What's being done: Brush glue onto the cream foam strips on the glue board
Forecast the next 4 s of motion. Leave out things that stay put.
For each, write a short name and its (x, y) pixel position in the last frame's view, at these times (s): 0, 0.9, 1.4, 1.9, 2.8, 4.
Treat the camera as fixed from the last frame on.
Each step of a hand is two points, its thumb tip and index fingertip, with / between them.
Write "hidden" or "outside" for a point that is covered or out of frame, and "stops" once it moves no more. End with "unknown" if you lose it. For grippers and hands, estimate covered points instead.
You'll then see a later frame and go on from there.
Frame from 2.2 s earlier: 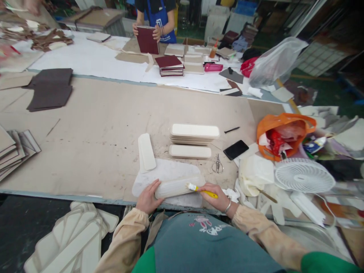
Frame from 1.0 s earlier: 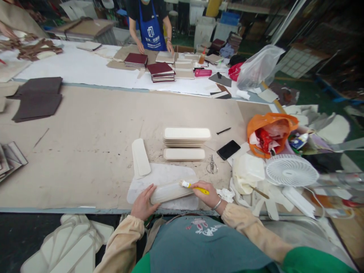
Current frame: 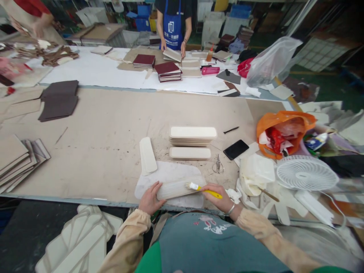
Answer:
yellow-handled glue brush: (205, 190) (233, 189) (235, 188) (237, 187) (237, 197) (209, 183)
cream foam strip: (148, 155) (148, 155) (147, 150) (145, 151) (200, 208) (181, 186)
left hand: (163, 200)/(163, 183) (152, 175)/(146, 171) (155, 162)/(147, 160) (143, 161)/(144, 164) (184, 221)/(180, 220) (161, 190)/(157, 187)
right hand: (205, 193)/(201, 192) (230, 187)/(229, 188) unknown

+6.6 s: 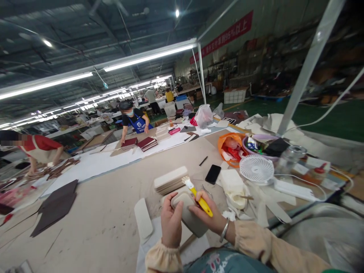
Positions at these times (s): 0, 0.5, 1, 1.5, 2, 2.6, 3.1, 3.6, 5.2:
yellow-handled glue brush: (198, 197) (202, 196) (201, 194) (209, 197) (207, 192) (204, 190) (202, 190) (196, 182) (242, 199)
cream foam strip: (191, 215) (196, 216) (196, 215) (179, 207) (174, 207) (177, 209) (179, 208) (177, 195) (178, 194)
beige rounded backing strip: (191, 217) (197, 218) (196, 216) (179, 208) (174, 208) (176, 210) (178, 209) (176, 195) (179, 196)
left hand: (180, 202)/(176, 194) (184, 200)/(181, 195) (183, 197)/(180, 193) (154, 200)/(151, 196) (152, 210)/(148, 203) (156, 216)/(154, 215) (159, 214)/(159, 215) (164, 200)/(162, 202) (161, 256)/(156, 260)
right hand: (192, 209)/(198, 203) (196, 206)/(201, 202) (195, 205)/(200, 200) (204, 211)/(209, 202) (200, 199)/(207, 195) (198, 196)/(203, 193) (196, 196)/(202, 193) (190, 184)/(195, 183) (239, 200)/(238, 198)

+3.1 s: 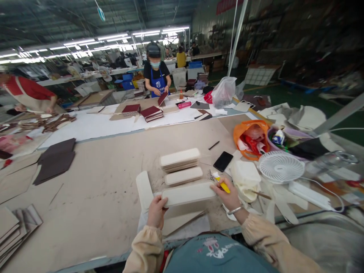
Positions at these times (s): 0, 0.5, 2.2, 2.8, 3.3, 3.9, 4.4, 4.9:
yellow-handled glue brush: (221, 182) (208, 168) (259, 196) (263, 200) (250, 203) (231, 207) (182, 216) (175, 217)
cream foam strip: (189, 193) (183, 176) stops
beige rounded backing strip: (189, 195) (183, 177) stops
beige rounded backing strip: (182, 217) (182, 217) (182, 217) (182, 214) (190, 213) (185, 215) stops
left hand: (168, 198)/(166, 196) (169, 179)/(168, 180) (162, 229)/(157, 230) (164, 228)/(161, 229) (164, 234)/(160, 228) (171, 242)/(163, 217) (167, 241)/(161, 215) (167, 239)/(164, 216)
right hand: (213, 187)/(219, 185) (200, 169)/(206, 169) (256, 197)/(253, 195) (262, 203)/(257, 199) unknown

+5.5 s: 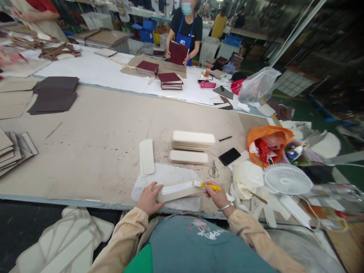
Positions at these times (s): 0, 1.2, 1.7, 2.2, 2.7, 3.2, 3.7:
yellow-handled glue brush: (207, 186) (184, 194) (211, 189) (204, 193) (208, 193) (212, 189) (215, 185)
right hand: (205, 185)/(204, 185) (184, 196)/(182, 195) (210, 190)/(208, 189) (206, 193)/(202, 192) (208, 194)/(204, 193) (211, 189)/(208, 189) (214, 185)/(211, 184)

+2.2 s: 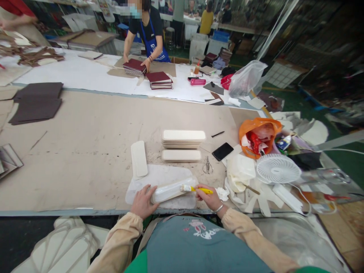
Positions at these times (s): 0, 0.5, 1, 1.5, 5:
yellow-handled glue brush: (197, 190) (201, 189) (205, 186) (207, 181) (236, 196)
left hand: (156, 203)/(156, 187) (156, 203)/(156, 187) (154, 204)/(155, 187) (151, 204)/(153, 187) (144, 169)/(138, 173)
right hand: (198, 190)/(195, 189) (200, 191)/(197, 190) (203, 186)/(201, 185) (206, 181)/(204, 181) (237, 196)/(230, 192)

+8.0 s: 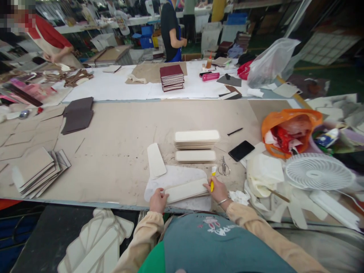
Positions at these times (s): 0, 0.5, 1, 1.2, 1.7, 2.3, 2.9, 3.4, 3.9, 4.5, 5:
yellow-handled glue brush: (213, 180) (213, 179) (196, 190) (206, 189) (216, 186) (223, 193) (229, 190) (249, 197) (265, 195) (238, 172) (224, 156)
cream foam strip: (186, 190) (185, 190) (184, 190) (185, 190) (186, 189) (186, 191) (197, 204) (206, 198) (217, 201) (201, 176) (193, 156)
beige rounded backing strip: (186, 193) (186, 193) (186, 193) (186, 193) (186, 191) (187, 195) (204, 214) (216, 209) (228, 212) (203, 179) (193, 156)
left hand: (166, 194)/(163, 190) (166, 193)/(165, 189) (167, 193)/(165, 189) (167, 193)/(165, 190) (166, 194)/(162, 190) (164, 196)/(163, 194) (187, 195)/(180, 192) (179, 188)/(177, 183) (185, 193)/(185, 189) (180, 175)/(176, 175) (177, 155)/(174, 156)
right hand: (207, 184)/(209, 184) (207, 183)/(210, 183) (196, 202)/(195, 197) (203, 198)/(203, 194) (212, 192)/(212, 192) (220, 200)/(220, 199) (221, 207)/(227, 197) (241, 205)/(246, 204) (252, 202)/(258, 199) (227, 173)/(234, 172) (215, 155)/(221, 156)

